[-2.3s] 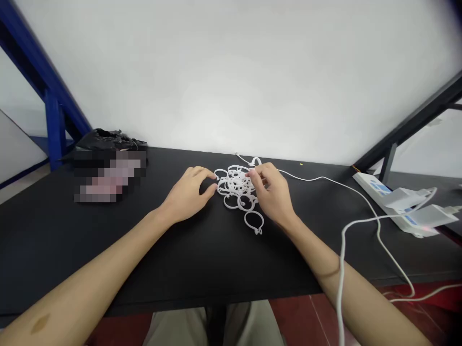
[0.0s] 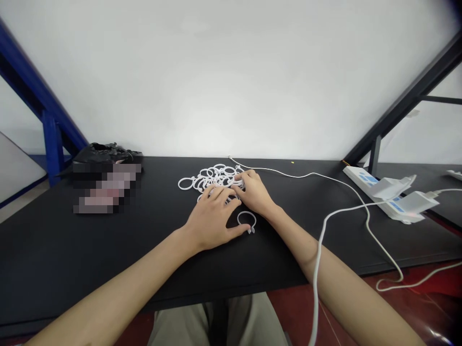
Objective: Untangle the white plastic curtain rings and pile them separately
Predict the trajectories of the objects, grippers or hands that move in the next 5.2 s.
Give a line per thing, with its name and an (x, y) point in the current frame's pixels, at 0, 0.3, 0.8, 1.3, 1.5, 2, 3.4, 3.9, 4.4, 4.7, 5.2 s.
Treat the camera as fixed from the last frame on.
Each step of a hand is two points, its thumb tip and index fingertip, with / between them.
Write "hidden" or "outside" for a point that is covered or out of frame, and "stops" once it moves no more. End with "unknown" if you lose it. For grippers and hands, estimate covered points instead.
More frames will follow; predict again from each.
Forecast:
white plastic curtain ring: (246, 220) (247, 216) (230, 207) (222, 199) (220, 198) (212, 199) (216, 210) stops
left hand: (247, 225)/(239, 207) (240, 224)/(250, 224) (228, 211)/(226, 213) (220, 205)/(221, 202) (220, 204)/(216, 205) (217, 199)/(214, 187) (215, 193)/(212, 179) (217, 187)/(218, 190) (208, 180)/(215, 182) (212, 183)/(219, 183) (223, 193)/(222, 177)
right hand: (234, 186)/(234, 180) (233, 186)/(233, 181) (235, 181)/(236, 175) (237, 187)/(233, 172) (232, 190)/(228, 177) (233, 189)/(235, 186) (229, 185)/(231, 177) (221, 192)/(218, 179) (222, 192)/(218, 182) (223, 191)/(217, 185) (228, 185)/(225, 184)

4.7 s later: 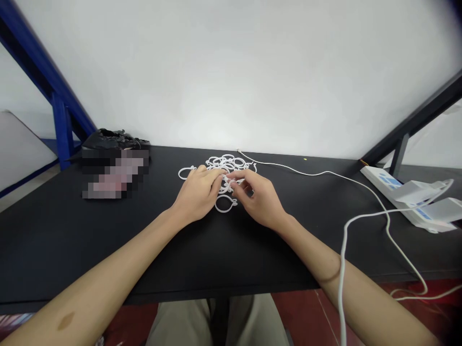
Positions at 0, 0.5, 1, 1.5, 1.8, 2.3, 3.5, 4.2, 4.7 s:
white plastic curtain ring: (224, 204) (224, 204) (224, 204) (225, 202) (221, 194) (222, 189) (158, 167) (161, 171) (161, 171)
white plastic curtain ring: (225, 183) (225, 179) (201, 165) (161, 170) (153, 172) stops
white plastic curtain ring: (186, 173) (186, 173) (186, 173) (186, 173) (186, 173) (186, 173) (186, 173) (187, 175) (211, 176)
left hand: (222, 176)/(228, 176) (232, 187)/(232, 171) (213, 171)/(207, 160) (174, 166)/(167, 162) (201, 168)/(201, 160) (227, 198)/(226, 182) (170, 168)/(163, 158) (194, 177)/(188, 180) (217, 176)/(217, 182)
right hand: (233, 185)/(227, 179) (239, 180)/(235, 178) (233, 183)/(231, 173) (236, 206)/(230, 203) (233, 197)/(228, 192) (237, 185)/(229, 183) (232, 188)/(229, 183) (228, 196)/(225, 193) (232, 188)/(231, 165)

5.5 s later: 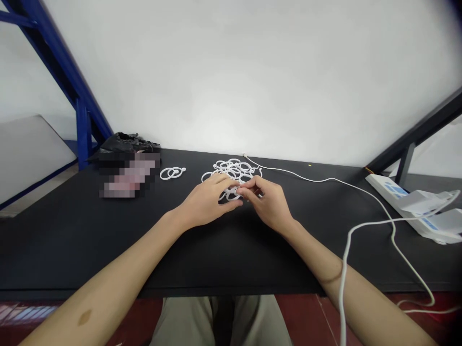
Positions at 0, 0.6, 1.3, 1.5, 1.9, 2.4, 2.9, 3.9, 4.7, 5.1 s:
white plastic curtain ring: (231, 191) (228, 190) (187, 183) (176, 181) stops
white plastic curtain ring: hidden hidden (218, 200) (218, 196) (223, 188) (223, 190) (220, 187) (225, 187) (183, 175) (183, 175)
left hand: (241, 201)/(240, 190) (240, 200)/(234, 186) (188, 177)/(185, 165) (214, 176)/(216, 167) (231, 190)/(225, 179) (229, 199)/(227, 184) (227, 192)/(224, 180) (232, 192)/(233, 181) (222, 185)/(228, 173) (236, 192)/(235, 175)
right hand: (237, 188)/(241, 191) (242, 187)/(234, 187) (221, 204)/(221, 205) (225, 199)/(221, 200) (229, 193)/(226, 194) (233, 195)/(227, 187) (238, 191)/(235, 183) (237, 185)/(236, 182) (236, 186)/(234, 185) (234, 186)/(239, 177)

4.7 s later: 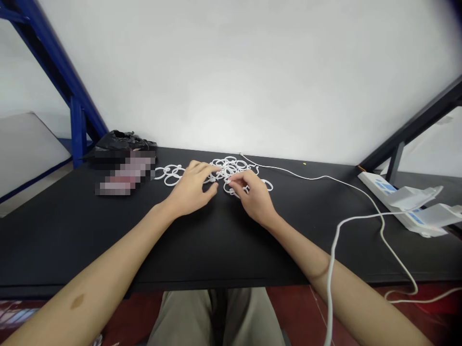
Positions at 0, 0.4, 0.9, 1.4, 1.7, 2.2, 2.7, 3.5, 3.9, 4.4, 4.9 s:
white plastic curtain ring: (231, 186) (228, 181) (229, 187) (191, 162) (187, 169) stops
left hand: (217, 183)/(224, 171) (231, 189)/(230, 173) (237, 196)/(235, 183) (194, 167)/(189, 154) (187, 170)/(183, 159) (202, 182)/(203, 185) (221, 189)/(225, 191) (210, 175)/(207, 167) (196, 176)/(193, 165) (227, 197)/(227, 193) (224, 188)/(225, 192)
right hand: (231, 183)/(230, 183) (229, 183)/(234, 175) (238, 180)/(236, 185) (234, 186)/(232, 184) (231, 189)/(230, 189) (231, 189)/(230, 190) (232, 185)/(228, 178) (228, 193)/(227, 186) (234, 189)/(230, 190) (232, 191)/(230, 189) (239, 187)/(233, 182)

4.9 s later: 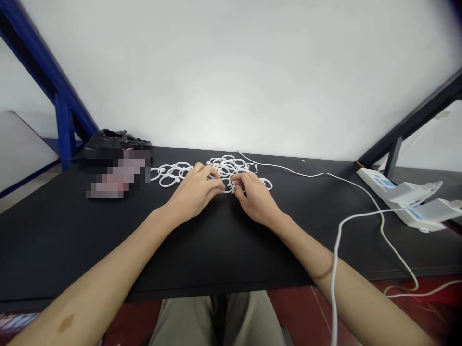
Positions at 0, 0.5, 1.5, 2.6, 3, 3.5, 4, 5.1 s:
white plastic curtain ring: (227, 185) (225, 183) (225, 185) (224, 191) (223, 187) (186, 171) hidden (186, 174)
left hand: (222, 188)/(224, 192) (215, 181)/(220, 188) (226, 185)/(230, 176) (230, 195)/(229, 185) (230, 191)/(231, 178) (187, 180)/(192, 167) (216, 185)/(221, 167) (168, 172)/(160, 163)
right hand: (237, 186)/(231, 182) (234, 184)/(231, 176) (224, 193)/(226, 190) (231, 182)/(230, 188) (231, 183)/(228, 183) (219, 185)/(221, 178) (221, 181)/(215, 179) (222, 181)/(222, 171)

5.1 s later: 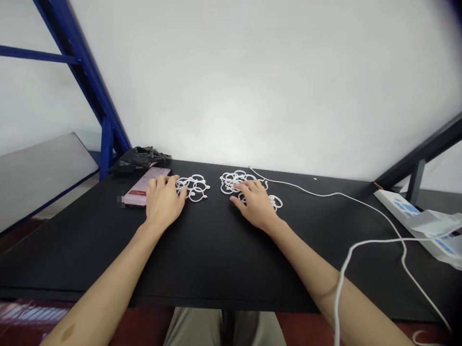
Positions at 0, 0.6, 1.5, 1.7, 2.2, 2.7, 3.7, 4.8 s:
white plastic curtain ring: hidden hidden (232, 193) (232, 193) (240, 186) (236, 194) (206, 188) (205, 184)
left hand: (185, 186)/(178, 177) (185, 187)/(177, 175) (227, 199)/(229, 193) (231, 196)/(232, 195) (240, 199)/(241, 179) (235, 205)/(237, 186) (205, 194)/(205, 179) (234, 202)/(234, 204)
right hand: (233, 197)/(233, 187) (232, 201)/(229, 198) (242, 188)/(241, 189) (250, 184)/(248, 184) (249, 187)/(245, 179) (239, 196)/(236, 185) (236, 197)/(237, 196) (242, 187)/(241, 194)

